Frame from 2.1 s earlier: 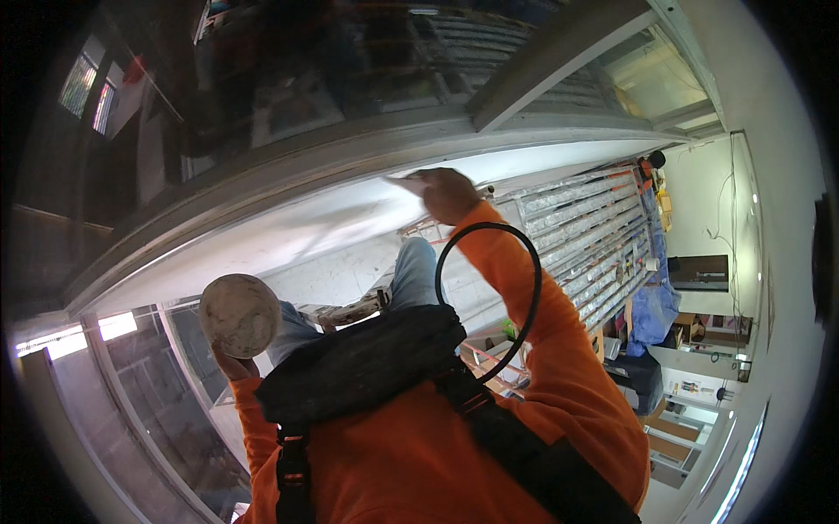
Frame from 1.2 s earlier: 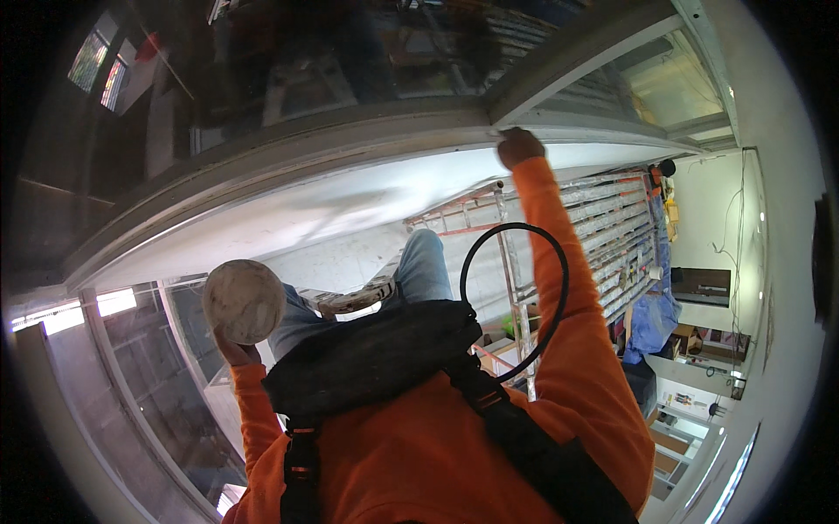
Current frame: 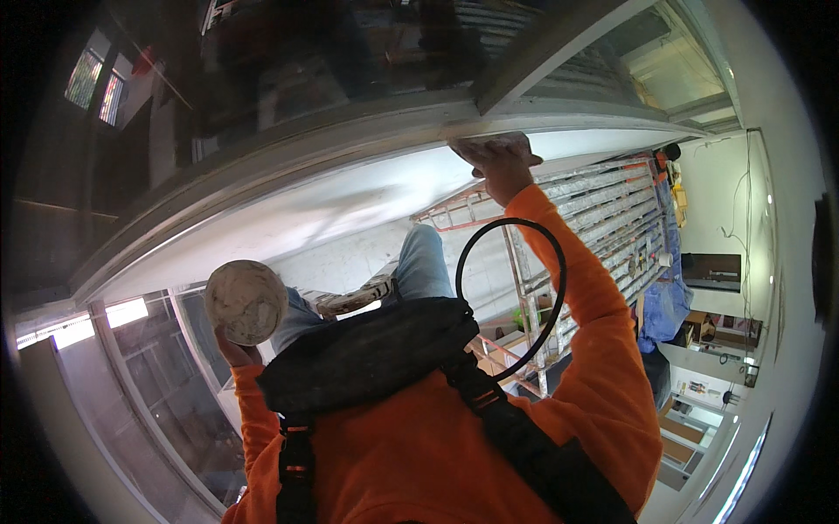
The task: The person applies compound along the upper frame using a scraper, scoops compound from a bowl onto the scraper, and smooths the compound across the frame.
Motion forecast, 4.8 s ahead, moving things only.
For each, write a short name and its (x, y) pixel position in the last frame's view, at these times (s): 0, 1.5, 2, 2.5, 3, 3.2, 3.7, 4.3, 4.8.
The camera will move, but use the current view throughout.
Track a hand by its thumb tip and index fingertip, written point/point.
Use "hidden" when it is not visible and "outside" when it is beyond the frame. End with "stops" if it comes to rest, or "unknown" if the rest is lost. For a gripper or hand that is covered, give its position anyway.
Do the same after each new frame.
wide reddish scraper: (488, 145) (498, 140) (538, 137) (449, 155) (477, 132) (364, 162) (567, 139) (537, 126) (427, 133)
left hand: (220, 323)/(225, 308) (221, 331)/(228, 314) (222, 325)/(229, 308) (221, 336)/(226, 318) (221, 339)/(226, 322) (221, 332)/(226, 314) (212, 339)/(217, 322) (220, 336)/(226, 320) (227, 337)/(231, 323)
right hand: (484, 165)/(462, 141) (495, 163)/(474, 140) (535, 143)/(535, 136) (449, 164)/(443, 153) (473, 146)/(471, 135) (389, 173)/(382, 162) (563, 132)/(570, 135) (535, 130)/(535, 126) (424, 140)/(427, 142)

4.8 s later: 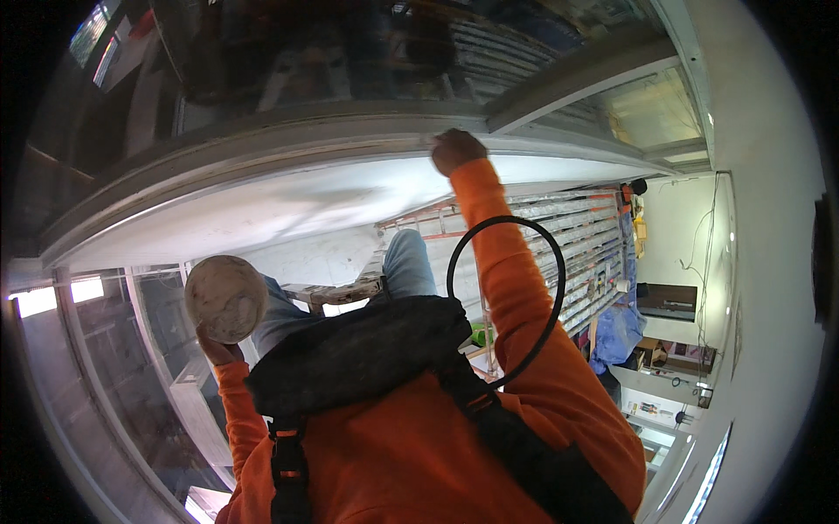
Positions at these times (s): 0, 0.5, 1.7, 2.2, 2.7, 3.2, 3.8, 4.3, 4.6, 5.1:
wide reddish scraper: (439, 140) (448, 196) (467, 170) (469, 152) (489, 159) (492, 171) (493, 148) (480, 171) (536, 156) (481, 150)
right hand: (436, 147)/(437, 149) (449, 184)/(454, 180) (480, 186)/(468, 165) (476, 163)/(461, 148) (495, 177)/(481, 154) (496, 179)/(473, 162) (493, 158)/(488, 148) (489, 174)/(472, 160) (538, 161)/(539, 154) (478, 140)/(479, 141)

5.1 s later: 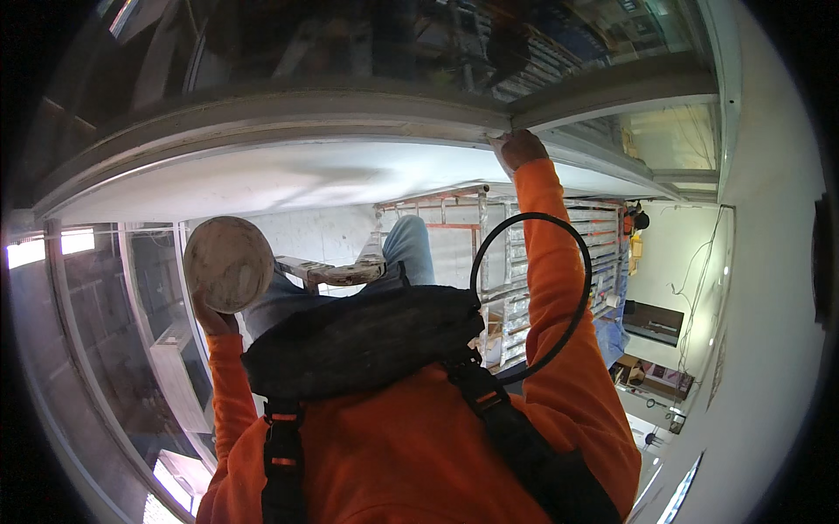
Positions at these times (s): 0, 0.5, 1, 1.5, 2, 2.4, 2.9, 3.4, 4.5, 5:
wide reddish scraper: (501, 147) (511, 164) (507, 150) (560, 160) (484, 139) (487, 169) (486, 141) (367, 185) (378, 201) (365, 204)
right hand: (499, 137)/(500, 138) (522, 163)/(516, 155) (501, 176)/(490, 148) (558, 170)/(558, 156) (481, 150)/(478, 139) (495, 172)/(479, 153) (480, 147)/(481, 143) (391, 161)/(389, 164) (394, 203)/(382, 190) (397, 193)/(392, 185)

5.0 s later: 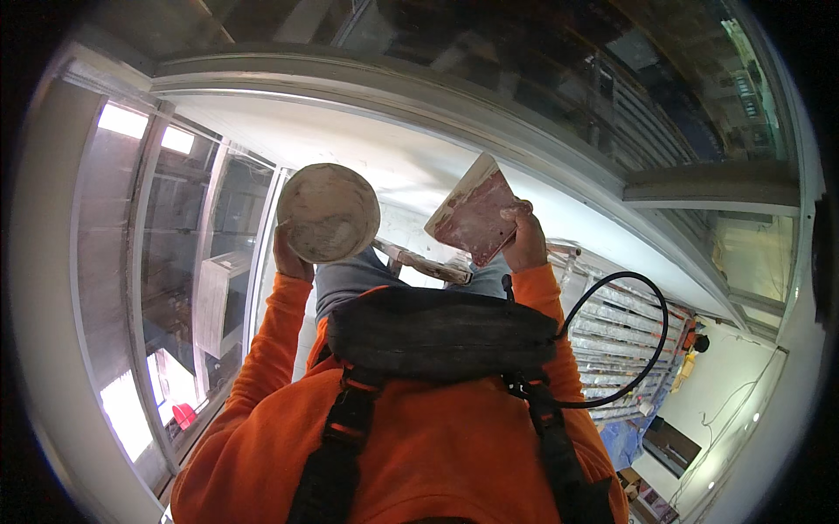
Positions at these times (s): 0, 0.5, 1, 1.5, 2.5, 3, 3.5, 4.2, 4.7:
round compound bowl: (328, 212) (353, 212) (330, 219) (331, 212) (321, 217) (316, 219) (324, 222) (325, 216) (326, 209)
wide reddish scraper: (475, 212) (517, 180) (489, 170) (480, 208) (525, 201) (532, 177) (559, 193) (456, 140) (535, 179)
left hand: (288, 226)/(298, 208) (308, 224)/(319, 209) (290, 229)/(303, 216) (290, 223)/(302, 209) (280, 230)/(294, 217) (278, 231)/(289, 217) (286, 231)/(300, 217) (285, 227)/(298, 210) (285, 222)/(298, 208)
right hand: (506, 214)/(504, 205) (510, 209)/(517, 175) (472, 195)/(476, 158) (501, 220)/(493, 206) (535, 191)/(532, 181) (535, 196)/(535, 176) (539, 208)/(533, 174) (456, 160)/(453, 144) (512, 196)/(504, 162)

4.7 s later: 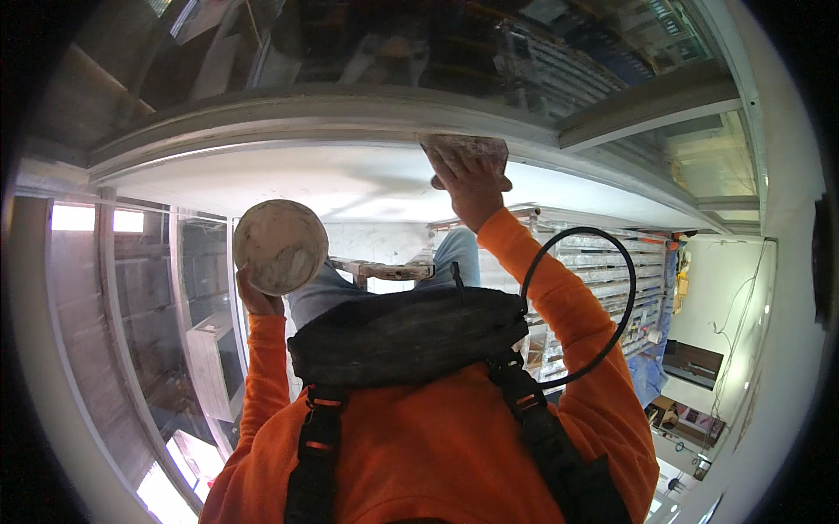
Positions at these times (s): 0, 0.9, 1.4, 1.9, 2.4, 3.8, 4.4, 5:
wide reddish scraper: (465, 156) (452, 152) (559, 175) (535, 170) (493, 164) (551, 172) (559, 182) (574, 175)
right hand: (449, 179)/(431, 149) (421, 179)/(417, 145) (536, 186)/(531, 161) (536, 185)/(533, 164) (463, 187)/(460, 153) (548, 187)/(547, 171) (557, 195)/(554, 177) (580, 190)/(576, 178)

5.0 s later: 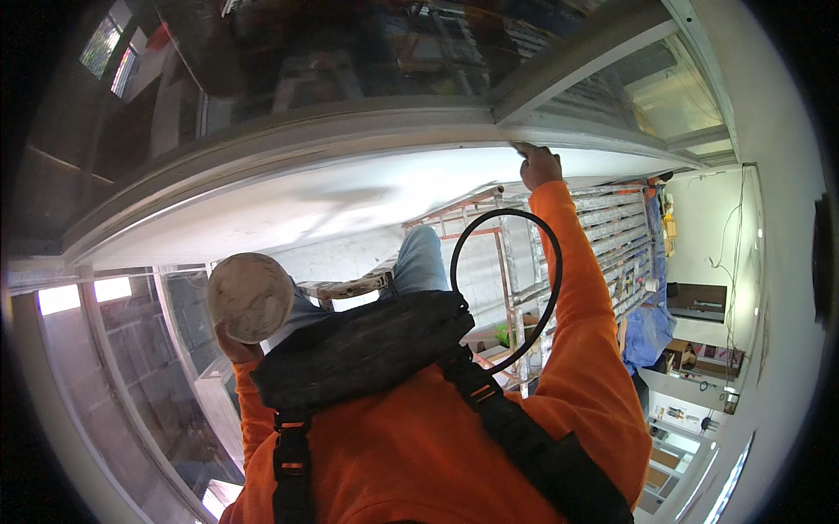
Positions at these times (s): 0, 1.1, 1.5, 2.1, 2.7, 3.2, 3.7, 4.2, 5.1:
wide reddish scraper: (523, 148) (569, 152) (532, 145) (509, 145) (520, 151) (520, 157) (542, 150) (544, 155) (563, 150)
right hand: (533, 161)/(527, 150) (571, 161)/(565, 146) (536, 155)/(527, 142) (521, 153)/(514, 142) (532, 161)/(519, 147) (537, 163)/(525, 150) (547, 165)/(530, 149) (550, 167)/(540, 151) (566, 157)/(565, 149)

